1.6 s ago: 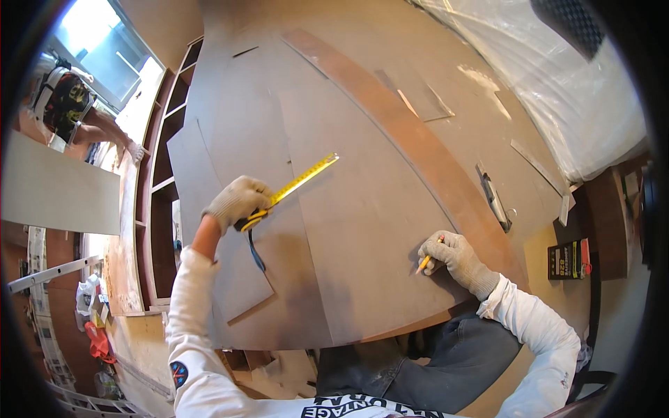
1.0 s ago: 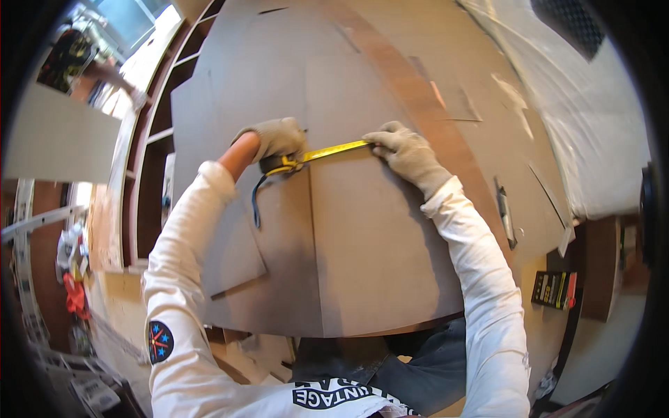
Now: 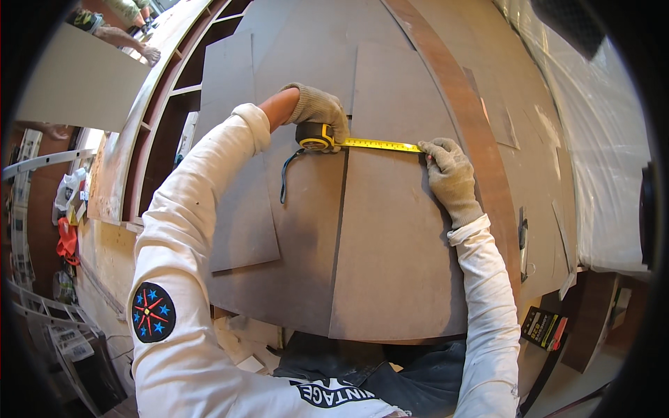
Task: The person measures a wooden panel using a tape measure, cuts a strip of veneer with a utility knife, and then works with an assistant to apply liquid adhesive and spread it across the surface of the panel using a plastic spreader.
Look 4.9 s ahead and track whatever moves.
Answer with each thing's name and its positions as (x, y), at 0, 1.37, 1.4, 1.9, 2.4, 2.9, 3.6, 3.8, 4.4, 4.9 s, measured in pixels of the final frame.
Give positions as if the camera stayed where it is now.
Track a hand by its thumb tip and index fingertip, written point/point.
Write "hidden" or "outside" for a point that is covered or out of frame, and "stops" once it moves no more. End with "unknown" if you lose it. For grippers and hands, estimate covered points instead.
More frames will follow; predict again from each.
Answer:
yellow and black tape measure: (315, 137) (313, 137) (313, 138) (313, 137) (300, 147) (289, 293) (292, 294) (293, 295) (297, 295) (405, 330)
yellow pencil: hidden (452, 152) (451, 152) (437, 147) (435, 143) (441, 148) (443, 146) (442, 146) (506, 168) (425, 331)
left hand: (338, 145)/(339, 146) (328, 140)/(329, 142) (329, 140)/(330, 143) (329, 140)/(329, 142) (320, 132)/(322, 136) (293, 277)/(303, 269) (294, 281)/(302, 274) (296, 282)/(302, 274) (298, 278)/(306, 273) (391, 285)/(409, 270)
right hand: (432, 155)/(425, 145) (454, 145)/(445, 150) (451, 144)/(443, 149) (432, 141)/(429, 144) (431, 138)/(429, 142) (436, 141)/(432, 148) (435, 142)/(432, 149) (433, 141)/(432, 149) (490, 166)/(485, 165) (397, 350)/(420, 292)

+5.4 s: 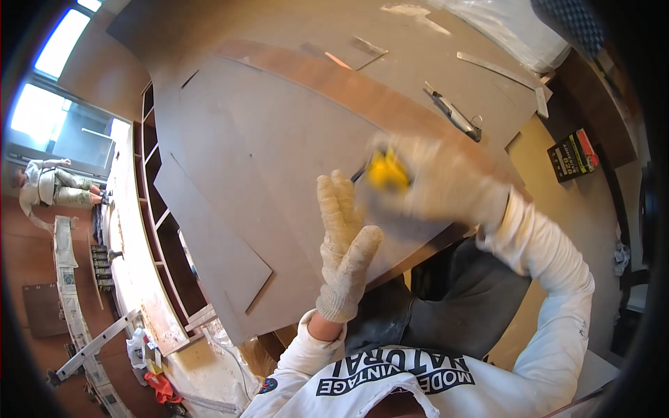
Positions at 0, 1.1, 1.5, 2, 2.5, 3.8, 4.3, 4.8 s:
yellow and black tape measure: (387, 172) (484, 97) stops
long reddish-brown wooden plank: (382, 103) (415, 121) (398, 128) (327, 183) (343, 200) (348, 214) (350, 204) (357, 202)
left hand: (371, 227)/(327, 178) (353, 267)/(333, 241) (353, 265)/(332, 238) (308, 175)/(280, 160) (309, 176)/(283, 161) (343, 293)/(340, 269) (344, 290)/(335, 265) unknown
right hand: (381, 199)/(378, 154) (531, 172)/(523, 166) (529, 205)/(520, 192) (436, 303)/(434, 285) (419, 308)/(427, 285) stops

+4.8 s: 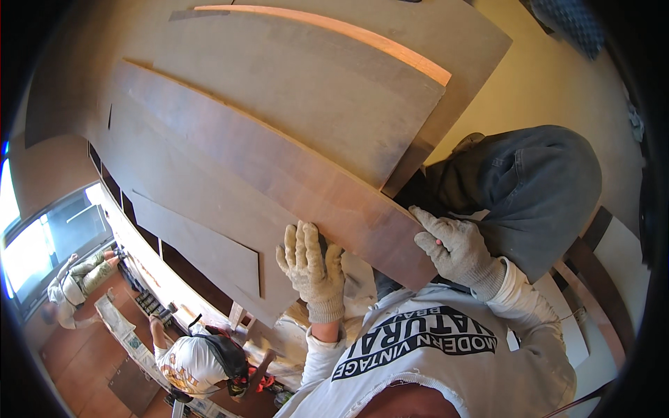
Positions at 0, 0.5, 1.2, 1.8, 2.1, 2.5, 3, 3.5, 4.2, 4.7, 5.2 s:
long reddish-brown wooden plank: (274, 162) (276, 161) (235, 142) (234, 132) (234, 138) (235, 140) (233, 140) (231, 140) (230, 139) (230, 143) (265, 160)
right hand: (417, 238)/(416, 206) (418, 239)/(416, 208) (419, 229)/(418, 206) (417, 222)/(415, 203) (419, 228)/(418, 207) (419, 230)/(419, 206) (420, 231)/(419, 208) (420, 232)/(419, 207) (417, 234)/(418, 208) stops

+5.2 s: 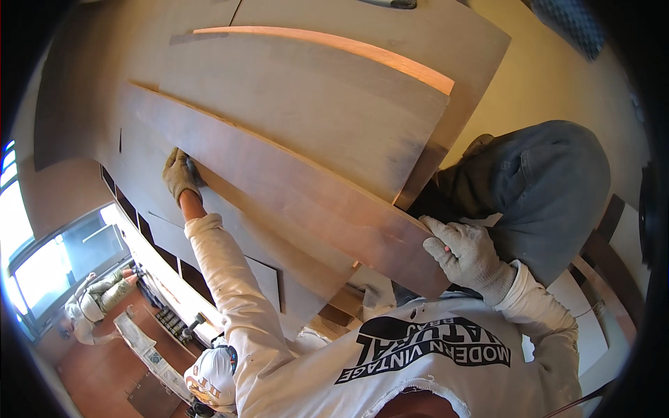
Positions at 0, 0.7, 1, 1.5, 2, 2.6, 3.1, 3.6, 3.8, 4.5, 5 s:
yellow pencil: (446, 249) (443, 249) (446, 249) (422, 149) (366, 24) (383, 38) (373, 36) stops
long reddish-brown wooden plank: (277, 180) (275, 177) (279, 176) (257, 144) (293, 151) (277, 152) (262, 146) (258, 139) (254, 143) (254, 133) (253, 136)
silver utility knife: (389, 2) (389, 2) (389, 2) (389, 2) (389, 2) (389, 2) outside (225, 63) (188, 88) (203, 87) (200, 89)
left hand: (183, 147)/(180, 147) (184, 148)/(182, 146) (210, 135)/(196, 131) (227, 127)/(211, 126) (222, 119)/(212, 120) (224, 123)/(215, 123) (214, 119)/(210, 125) (219, 111)/(210, 113) (218, 117)/(209, 118) stops
right hand: (426, 244)/(427, 219) (424, 244)/(424, 217) (424, 249)/(425, 223) outside outside (413, 25)/(406, 20) (379, 3)/outside (210, 72)/(210, 75) (187, 93)/(191, 94) (198, 95)/(194, 93) (196, 94)/(193, 89)

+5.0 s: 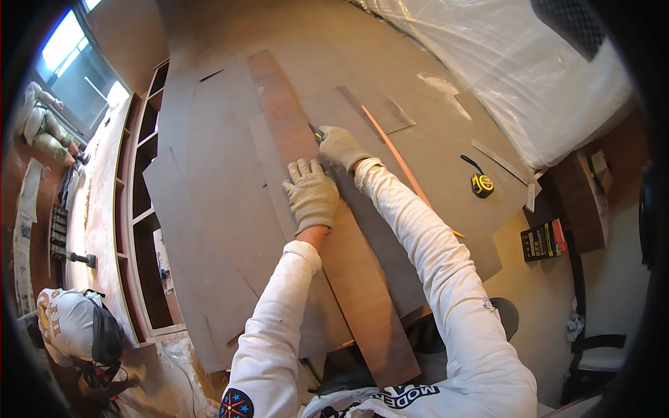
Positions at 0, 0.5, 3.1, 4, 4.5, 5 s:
long reddish-brown wooden plank: (327, 209) (331, 228) (331, 237) (320, 217) (333, 249) (328, 236)
silver utility knife: (322, 139) (331, 159) (388, 276) (320, 139) (396, 295) (422, 274)
right hand: (324, 141)/(321, 134) (338, 167)/(331, 166) (399, 295)/(389, 271) (323, 148)/(320, 143) (405, 317)/(398, 291) (431, 286)/(423, 261)

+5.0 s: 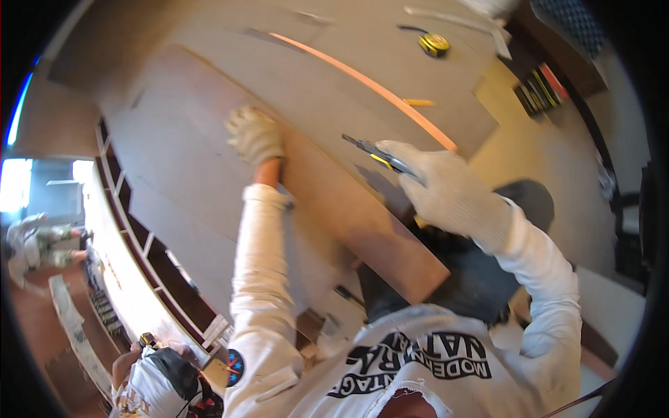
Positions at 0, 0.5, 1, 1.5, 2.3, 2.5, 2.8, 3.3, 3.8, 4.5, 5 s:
long reddish-brown wooden plank: (301, 167) (279, 155) (305, 172) (310, 181) (295, 175) (295, 172) (293, 173) (292, 176) (300, 184) (297, 165) (297, 165)
silver utility knife: (389, 161) (241, 90) (331, 152) (444, 257) (359, 180) (359, 179) (367, 175) (357, 179) (464, 210) (421, 144) (423, 113)
left hand: (257, 114)/(251, 111) (258, 122)/(248, 116) (258, 114)/(251, 110) (255, 116)/(245, 108) (254, 116)/(247, 112) (255, 116)/(247, 111) (252, 116)/(245, 111) (253, 115)/(246, 111) (253, 116)/(246, 112) (276, 210)/(257, 205) (293, 219)/(284, 209)
right hand: (405, 170)/(386, 147) (248, 92)/(244, 91) (349, 167)/(333, 151) (468, 267)/(446, 239) (382, 198)/(362, 175) (380, 197)/(358, 172) (391, 201)/(371, 173) (389, 211)/(374, 184) (483, 247)/(472, 211) (430, 155)/(433, 148) (438, 140)/(441, 135)

